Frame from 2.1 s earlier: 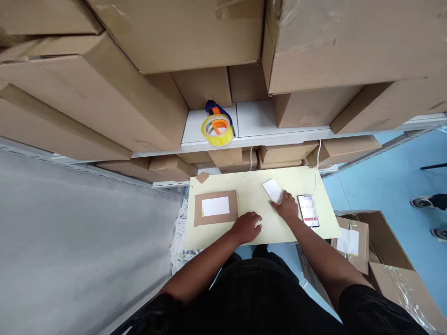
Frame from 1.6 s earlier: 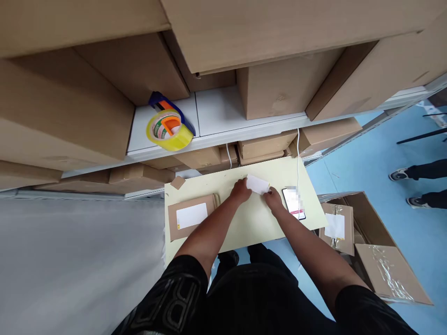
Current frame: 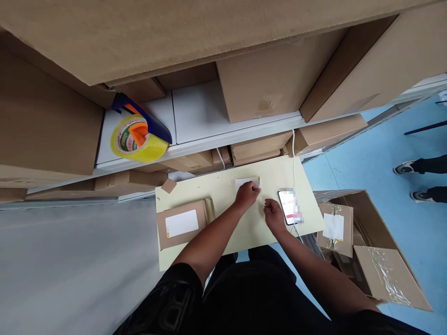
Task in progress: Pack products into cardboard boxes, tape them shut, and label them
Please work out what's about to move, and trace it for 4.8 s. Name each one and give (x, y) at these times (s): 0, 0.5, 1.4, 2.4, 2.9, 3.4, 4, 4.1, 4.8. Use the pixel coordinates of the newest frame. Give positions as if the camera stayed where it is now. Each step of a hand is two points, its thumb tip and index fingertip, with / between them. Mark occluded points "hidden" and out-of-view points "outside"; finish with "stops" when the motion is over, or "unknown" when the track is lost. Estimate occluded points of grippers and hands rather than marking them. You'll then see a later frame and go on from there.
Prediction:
white shipping label: hidden (229, 190) (206, 209) (125, 304) (144, 296) (127, 330) (136, 304) (147, 296) (147, 309)
left hand: (258, 189)/(256, 192) (229, 189)/(226, 192) (198, 217)/(195, 228) outside/(102, 334) outside (124, 325)/(128, 326) (107, 316)/(109, 320) (106, 315)/(108, 319) (163, 327)/(156, 306)
right hand: (267, 208)/(264, 201) (246, 195)/(240, 181) (235, 204)/(236, 184) (115, 320)/(131, 299) (134, 310)/(147, 294) (122, 329)/(131, 325) (152, 293)/(156, 302) (160, 288)/(162, 296) (148, 302)/(156, 305)

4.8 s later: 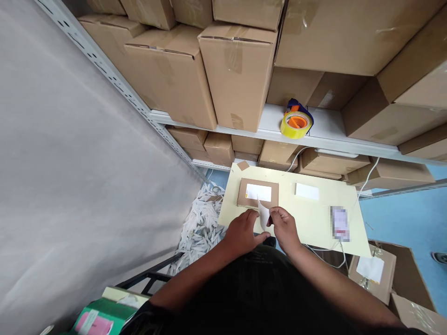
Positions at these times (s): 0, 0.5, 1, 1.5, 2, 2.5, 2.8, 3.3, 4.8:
white shipping label: (263, 215) (264, 220) (274, 215) (291, 208) (285, 202) (283, 194) (281, 194) (262, 194) (275, 191)
small taped cardboard parcel: (258, 193) (258, 193) (258, 193) (258, 194) (259, 195) (261, 199) (261, 193) (263, 194) (275, 193)
left hand: (265, 235)/(260, 221) (260, 219)/(258, 219) (256, 208)/(256, 206) (245, 206)/(240, 189) (244, 204)/(242, 193) (246, 191)/(244, 192) (249, 192)/(247, 190) (254, 189)/(252, 197) (259, 193)/(258, 185)
right hand: (270, 209)/(267, 217) (282, 217)/(283, 216) (295, 213)/(296, 217) (300, 208)/(300, 207) (294, 204)/(292, 199) (295, 195)/(293, 193) (293, 196)/(291, 195) (278, 191)/(279, 199) (312, 209)/(305, 202)

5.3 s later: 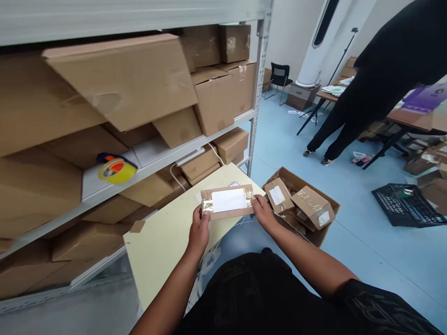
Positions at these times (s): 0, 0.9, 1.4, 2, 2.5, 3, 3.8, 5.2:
white shipping label: (228, 200) (303, 180) stops
small taped cardboard parcel: (228, 202) (297, 182) stops
left hand: (205, 210)/(204, 204) (283, 155)/(280, 155) (262, 166)/(262, 171) (242, 230)/(243, 230) outside outside outside outside
right hand: (253, 197)/(250, 200) (322, 175)/(321, 177) (300, 179)/(297, 181) (279, 196)/(277, 198) (231, 279)/(232, 274) outside outside unknown

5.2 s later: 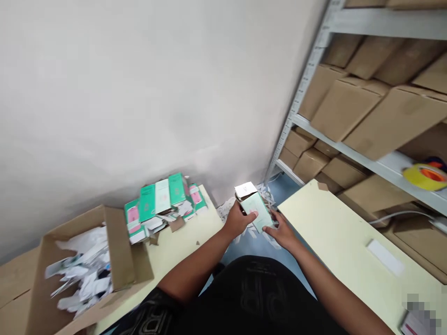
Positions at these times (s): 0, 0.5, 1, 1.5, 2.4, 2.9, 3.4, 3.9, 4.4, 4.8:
green and white product box: (255, 207) (308, 202) (322, 214) (323, 213) (318, 217) (316, 218) (317, 217) (328, 208) (339, 202) (339, 202)
pink bottle: hidden hidden hidden (331, 207) (329, 210) (328, 209) (375, 194) (383, 192) (395, 200) (410, 212)
left hand: (257, 213)/(249, 201) (326, 214)/(312, 200) (327, 218)/(320, 211) (327, 205)/(334, 201) (322, 205)/(329, 199) (321, 218)/(331, 202) (330, 214)/(331, 197) (365, 198)/(362, 193) (375, 195)/(376, 203) (399, 217)/(388, 209)

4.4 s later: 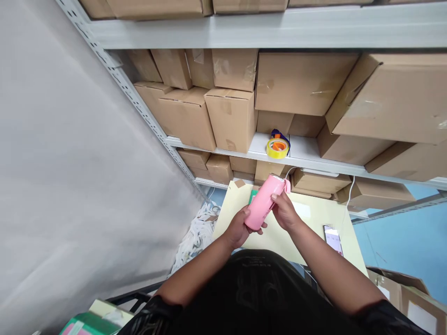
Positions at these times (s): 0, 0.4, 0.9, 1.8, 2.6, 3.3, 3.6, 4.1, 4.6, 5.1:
pink bottle: (265, 203) (277, 207) (280, 214) (248, 218) (265, 213) (291, 207) (296, 214) (288, 216) (281, 198) (260, 203)
left hand: (251, 209)/(261, 207) (271, 224)/(268, 209) (267, 220)/(277, 218) (237, 223)/(250, 219) (262, 231)/(262, 214) (255, 182)/(249, 186) (254, 186)/(249, 189) (254, 188)/(250, 189) (248, 203)/(247, 206) (250, 206)/(248, 209)
right hand: (270, 193)/(264, 190) (285, 194)/(276, 189) (294, 198)/(278, 199) (265, 201)/(253, 196) (272, 200)/(277, 191) (298, 195)/(302, 192) (303, 202)/(306, 200) (295, 205)/(299, 201) (291, 191)/(297, 184) (255, 207)/(261, 196)

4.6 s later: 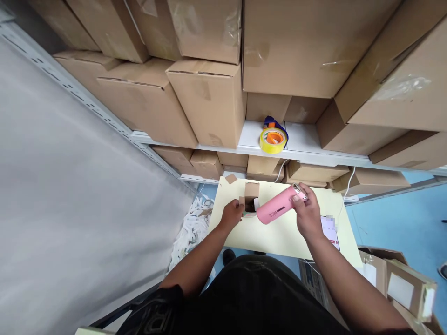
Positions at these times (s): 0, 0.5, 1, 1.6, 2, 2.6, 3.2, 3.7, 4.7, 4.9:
green and white product box: (250, 201) (252, 205) (253, 206) (254, 205) (255, 208) (254, 207) (245, 199) (233, 186) stops
pink bottle: (280, 204) (255, 207) (254, 209) (253, 207) hidden hidden hidden hidden hidden hidden
tape dispenser with yellow tape: (273, 137) (273, 137) (273, 137) (273, 137) (273, 137) (273, 137) (273, 137) (273, 137) (274, 138) (291, 162)
left hand: (242, 206)/(241, 210) (245, 210)/(243, 214) (246, 210)/(245, 210) (247, 209)/(249, 196) (249, 217)/(252, 205) (248, 219)/(253, 209) (243, 209)/(241, 197) (232, 197)/(228, 186) (216, 241)/(219, 236) (212, 246)/(216, 241)
right hand: (292, 196)/(298, 185) (250, 213)/(256, 198) (258, 213)/(263, 201) (254, 219)/(261, 201) (254, 216)/(260, 200) (258, 213)/(260, 203) (245, 210)/(248, 196) (235, 197)/(239, 185) (277, 141)/(281, 145) (295, 167)/(297, 168)

